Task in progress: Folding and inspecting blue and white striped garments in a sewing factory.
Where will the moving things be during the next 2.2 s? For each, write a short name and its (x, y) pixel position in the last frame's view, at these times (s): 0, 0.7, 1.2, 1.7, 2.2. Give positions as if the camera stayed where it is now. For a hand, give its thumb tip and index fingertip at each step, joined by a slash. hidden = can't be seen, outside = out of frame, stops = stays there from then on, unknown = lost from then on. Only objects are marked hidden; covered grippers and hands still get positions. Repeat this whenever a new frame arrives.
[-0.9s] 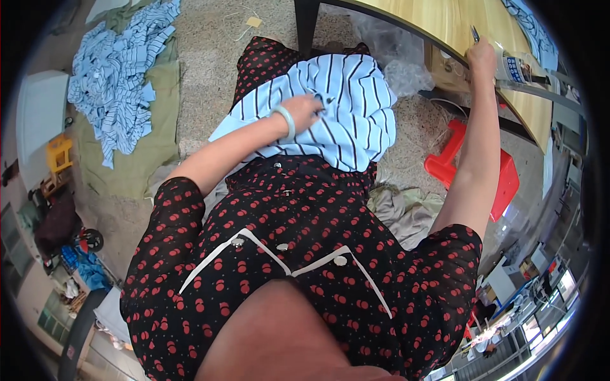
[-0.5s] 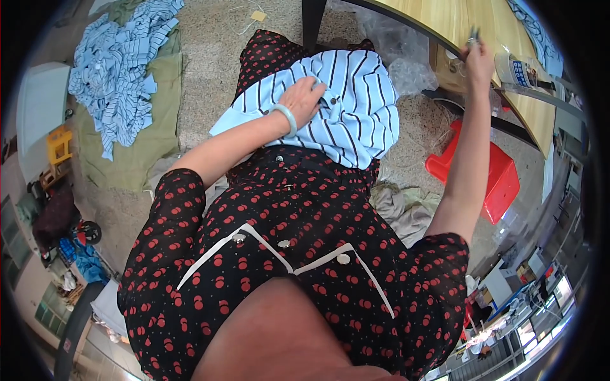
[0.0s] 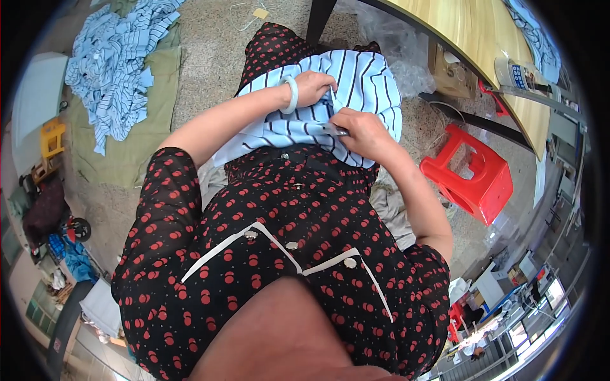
blue and white striped shirt: (338, 100) (325, 110) (331, 111) (330, 111) (325, 111)
small thread snips: (336, 130) (382, 99) (358, 100) (360, 101) (356, 97)
left hand: (326, 89)/(333, 89) (325, 88)/(318, 97) (337, 85)/(342, 90) (339, 85)/(342, 93) (326, 94)/(331, 93)
right hand: (345, 134)/(335, 121) (379, 103)/(386, 90) (352, 109)/(361, 95) (353, 105)/(359, 94) (347, 102)/(356, 79)

